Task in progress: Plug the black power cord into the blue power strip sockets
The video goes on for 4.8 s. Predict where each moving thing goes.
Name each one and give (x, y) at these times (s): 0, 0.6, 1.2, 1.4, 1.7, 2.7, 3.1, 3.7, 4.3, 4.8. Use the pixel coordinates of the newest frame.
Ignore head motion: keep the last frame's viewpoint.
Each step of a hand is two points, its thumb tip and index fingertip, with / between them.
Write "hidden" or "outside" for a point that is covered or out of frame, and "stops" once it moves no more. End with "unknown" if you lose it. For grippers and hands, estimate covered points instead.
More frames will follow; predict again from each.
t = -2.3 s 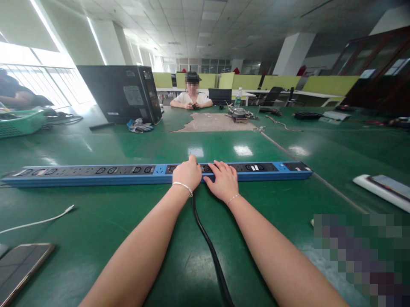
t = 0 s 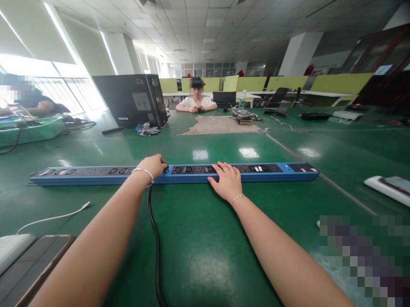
black power cord with plug: (155, 227) (156, 226) (159, 228) (160, 228) (158, 229) (162, 233) (167, 232) (129, 232) (120, 233) (120, 234)
left hand: (165, 166)/(163, 166) (169, 167)/(167, 166) (169, 166)/(167, 165) (170, 167)/(167, 166) (169, 167)/(168, 165) (169, 166)/(167, 166) (167, 165)/(164, 164) (128, 156)/(126, 164) (131, 164)/(125, 167) (134, 165)/(127, 166)

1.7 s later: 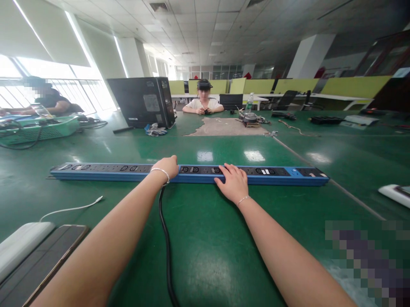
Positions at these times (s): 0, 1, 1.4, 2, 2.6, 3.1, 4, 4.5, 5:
black power cord with plug: (165, 226) (168, 230) (172, 229) (137, 227) (128, 228) (128, 228) (128, 230) (126, 231) (123, 231)
left hand: (176, 166)/(175, 165) (177, 165)/(174, 165) (175, 165)/(172, 163) (139, 155)/(136, 162) (141, 163)/(135, 165) (144, 164)/(137, 164) (144, 165)/(137, 165) (144, 165)/(138, 166) (146, 165)/(141, 165)

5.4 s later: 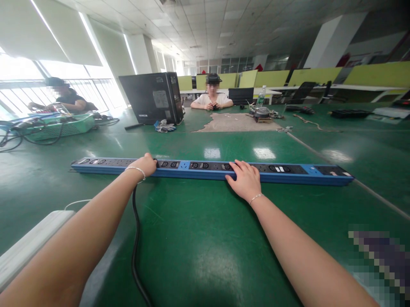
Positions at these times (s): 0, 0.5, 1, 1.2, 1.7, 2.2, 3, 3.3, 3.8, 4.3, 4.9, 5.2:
black power cord with plug: (138, 223) (142, 222) (138, 217) (142, 215) (167, 221) (169, 220) (167, 220) (170, 220) (169, 222) (171, 223) stops
left hand: (155, 161)/(150, 162) (154, 161)/(148, 163) (148, 153)/(142, 157) (154, 149)/(149, 159) (182, 161)/(177, 168) (183, 163)/(179, 168) (185, 162)/(181, 160) stops

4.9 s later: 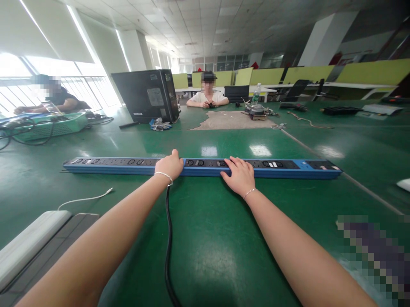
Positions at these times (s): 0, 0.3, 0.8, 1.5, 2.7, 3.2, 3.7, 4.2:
black power cord with plug: (170, 222) (169, 221) (170, 223) hidden hidden hidden (226, 223) (222, 228)

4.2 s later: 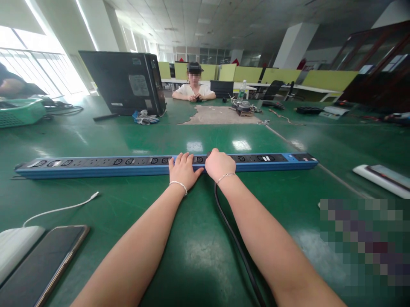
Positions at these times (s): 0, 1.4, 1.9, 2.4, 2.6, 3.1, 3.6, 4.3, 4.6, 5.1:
black power cord with plug: (227, 222) hidden (230, 217) (228, 217) (226, 220) (225, 218) (226, 217) (225, 218) (227, 204) (261, 208)

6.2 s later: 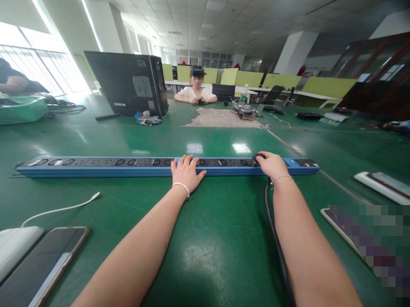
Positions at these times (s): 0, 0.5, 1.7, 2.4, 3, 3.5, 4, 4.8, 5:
black power cord with plug: (270, 221) (271, 221) (275, 221) (275, 223) (273, 222) (287, 222) (301, 223) stops

